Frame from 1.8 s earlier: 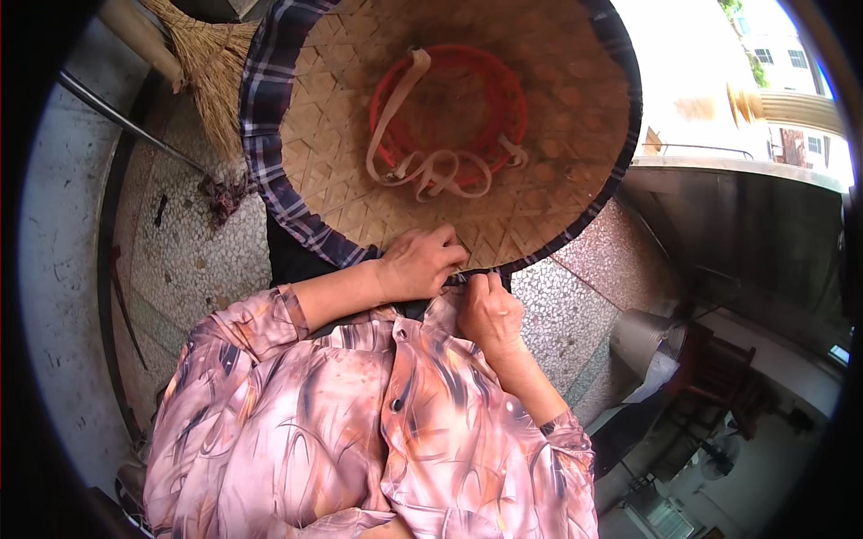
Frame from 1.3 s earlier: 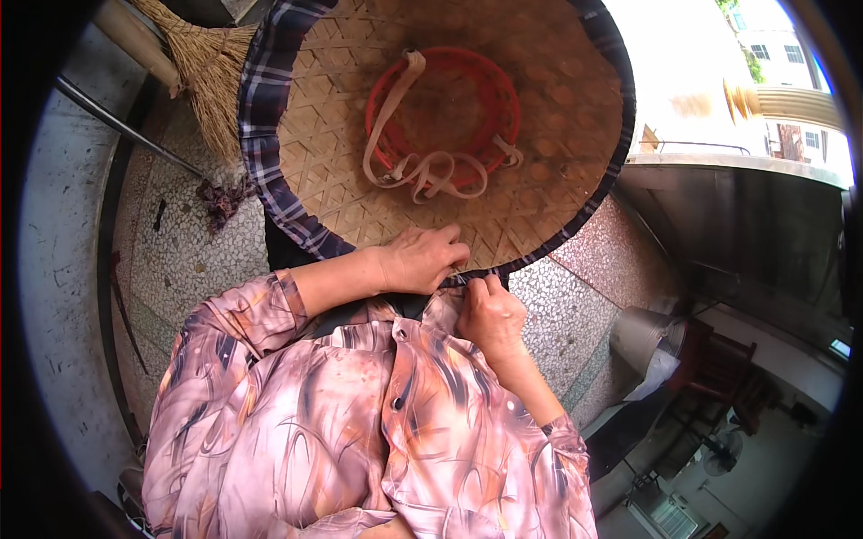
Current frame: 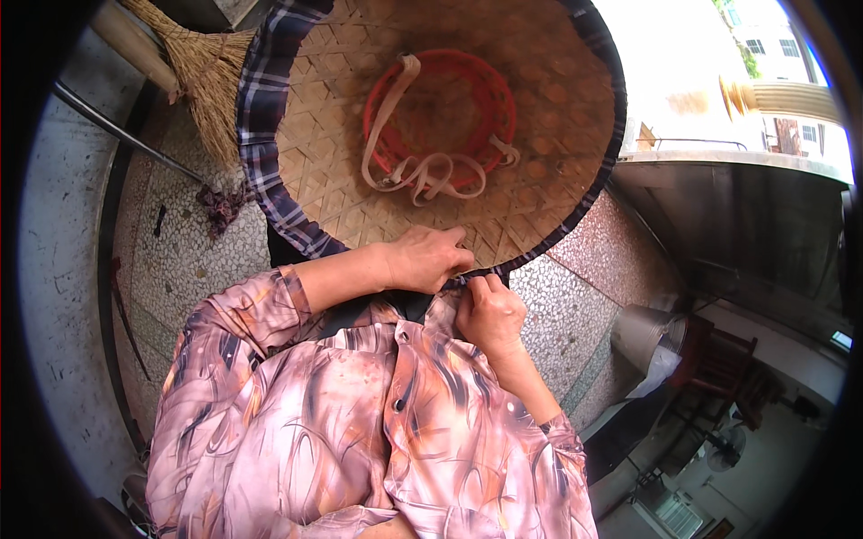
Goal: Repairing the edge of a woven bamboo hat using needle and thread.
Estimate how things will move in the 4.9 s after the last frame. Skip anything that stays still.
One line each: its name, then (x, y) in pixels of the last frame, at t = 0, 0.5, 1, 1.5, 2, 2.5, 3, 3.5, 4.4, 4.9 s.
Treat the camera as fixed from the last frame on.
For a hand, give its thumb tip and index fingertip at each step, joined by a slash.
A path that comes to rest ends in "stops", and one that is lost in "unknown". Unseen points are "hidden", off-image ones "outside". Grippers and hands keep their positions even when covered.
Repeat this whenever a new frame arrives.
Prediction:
left hand: (454, 272)/(460, 267) (452, 268)/(460, 262) (450, 275)/(457, 269) (455, 274)/(463, 268) (452, 273)/(458, 266) (441, 275)/(446, 266) (427, 269)/(430, 259) (398, 294)/(395, 285) (448, 284)/(445, 296) (439, 240)/(426, 267)
right hand: (471, 292)/(473, 291) (469, 294)/(475, 295) (463, 290)/(467, 289) (467, 290)/(474, 289) (473, 298)/(478, 299) (458, 286)/(461, 281) (444, 279)/(452, 271) (430, 285)/(436, 274) unknown

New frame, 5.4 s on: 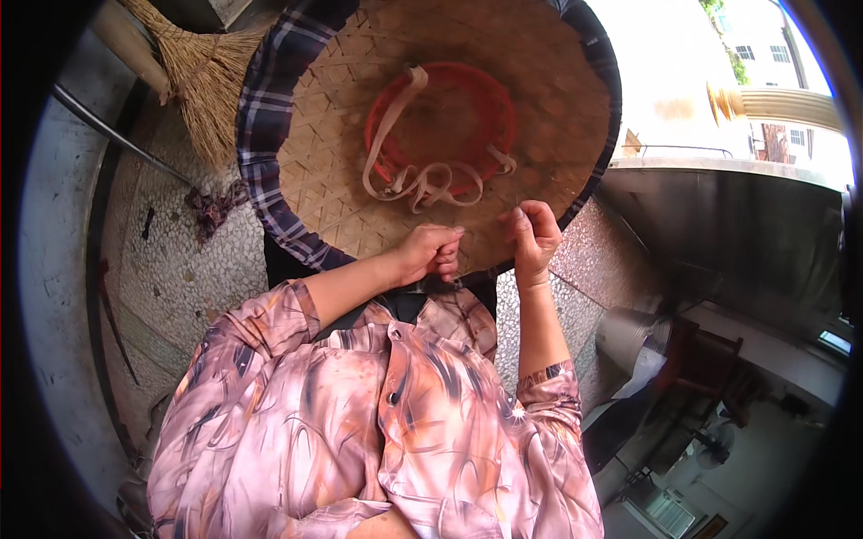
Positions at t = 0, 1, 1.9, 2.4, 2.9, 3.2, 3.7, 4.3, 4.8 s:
woven bamboo hat with plaid trim: (433, 124) (438, 131) (434, 130) (434, 130) (434, 130) (434, 130) (436, 147) (447, 152) (440, 157)
sewing needle with thread: (518, 203) (495, 298) (477, 258) (477, 255) (476, 252) (476, 249) (498, 208) hidden hidden
left hand: (460, 227)/(442, 252) (464, 254)/(465, 273) (416, 209)/(404, 232) (415, 198)/(411, 224) (429, 196)/(421, 219) (434, 208)/(456, 197) (459, 306)/(464, 298) (464, 269)/(468, 272) (441, 235)/(452, 239)
right hand: (517, 210)/(517, 209) (493, 321)/(496, 319) (486, 280)/(487, 282) (442, 251)/(436, 243) (448, 240)/(441, 244) (487, 255)/(478, 259) (483, 235)/(473, 234) (504, 312)/(504, 308) (462, 306)/(473, 305)

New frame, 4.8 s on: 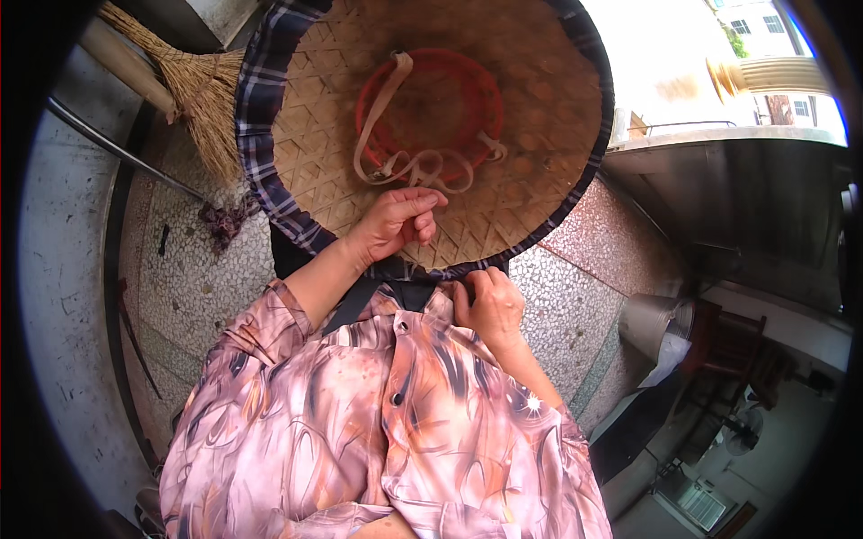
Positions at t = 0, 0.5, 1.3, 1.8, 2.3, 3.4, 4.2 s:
sewing needle with thread: hidden hidden hidden hidden hidden (485, 251) (510, 248)
left hand: (429, 196)/(442, 202) (423, 198)/(440, 203) (411, 189)/(430, 194) (433, 211)/(447, 220) (452, 248)/(461, 256) (475, 264)/(478, 264) (455, 230)/(459, 230)
right hand: (460, 284)/(472, 283) (475, 300)/(479, 298) (457, 287)/(455, 267) (474, 314)/(480, 312) (517, 304)/(507, 300) (489, 269)/(486, 270) (518, 266)/(512, 270)

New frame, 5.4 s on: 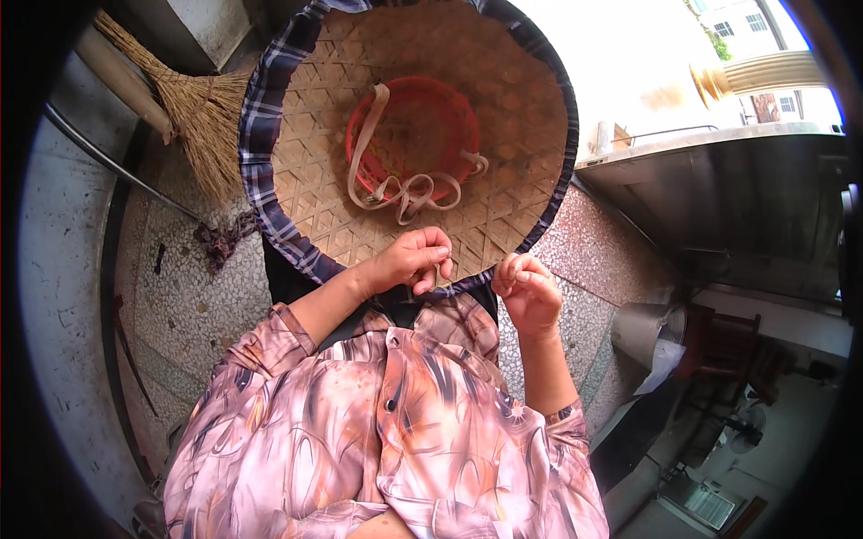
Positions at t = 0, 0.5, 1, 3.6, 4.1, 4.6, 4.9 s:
left hand: (447, 251)/(450, 254) (447, 265)/(450, 269) (441, 259)/(446, 262) (431, 256)/(433, 262) (397, 214)/(388, 236) (396, 212)/(389, 234) (402, 218)/(395, 238)
right hand: (523, 276)/(514, 278) (529, 270)/(520, 276) (502, 262)/(504, 254) unknown

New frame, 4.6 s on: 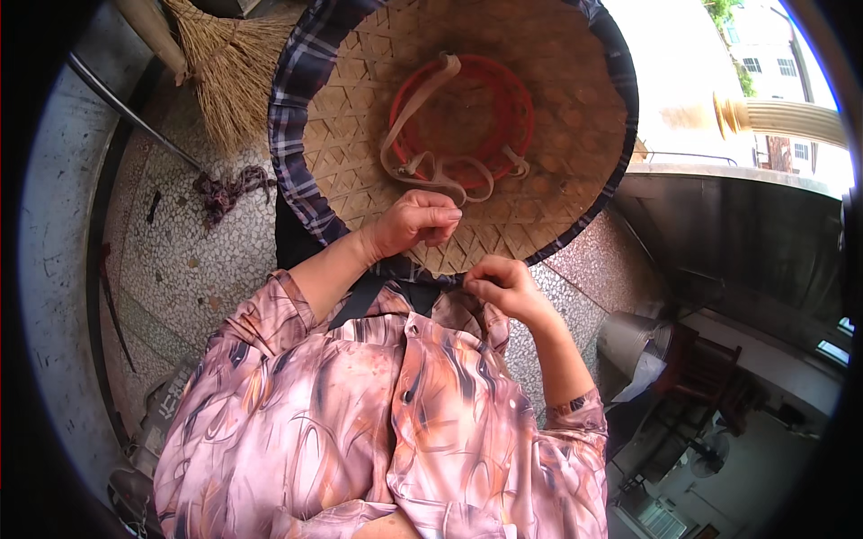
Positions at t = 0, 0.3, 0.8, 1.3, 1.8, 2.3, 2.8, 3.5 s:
left hand: (456, 213)/(440, 233) (459, 220)/(444, 238) (459, 226)/(446, 241) (473, 239)/(483, 245) (466, 269)/(476, 270) (469, 319)/(480, 312) (471, 316)/(481, 303) (455, 296)/(463, 292)
right hand: (475, 285)/(473, 279) (490, 299)/(498, 299) (497, 299)/(507, 311) (744, 347)/(749, 320) unknown

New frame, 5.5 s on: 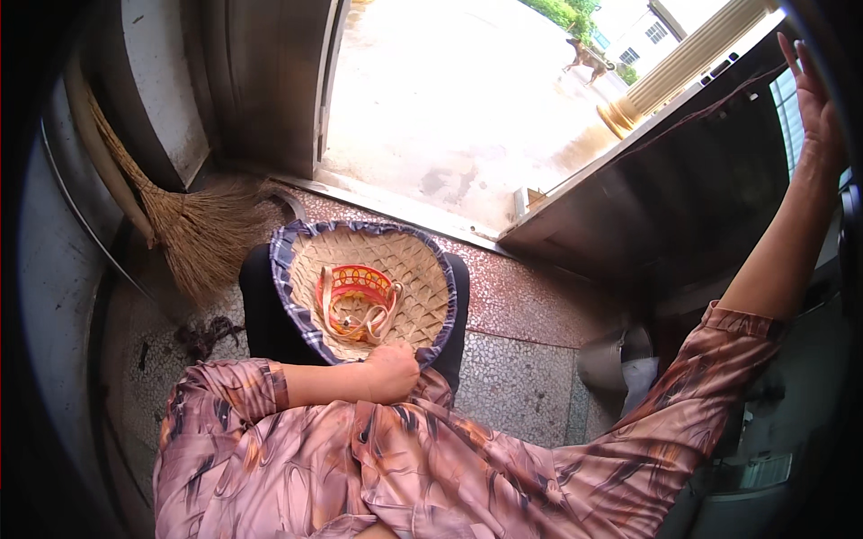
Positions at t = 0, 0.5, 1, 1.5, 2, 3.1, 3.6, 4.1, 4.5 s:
woven bamboo hat with plaid trim: (364, 294) (394, 278) (390, 276) (389, 263) (360, 257) (357, 245) (360, 236) stops
sewing needle with thread: hidden hidden hidden hidden hidden (400, 324) (400, 318) (408, 298) (400, 312)
left hand: (400, 382)/(397, 371) (435, 354)/(415, 353) (438, 316)/(438, 316) (396, 336)/(399, 331) (389, 341)/(391, 332) (389, 333)/(388, 321) (391, 323)/(387, 318) (403, 318)/(399, 311) (399, 318)/(395, 313)

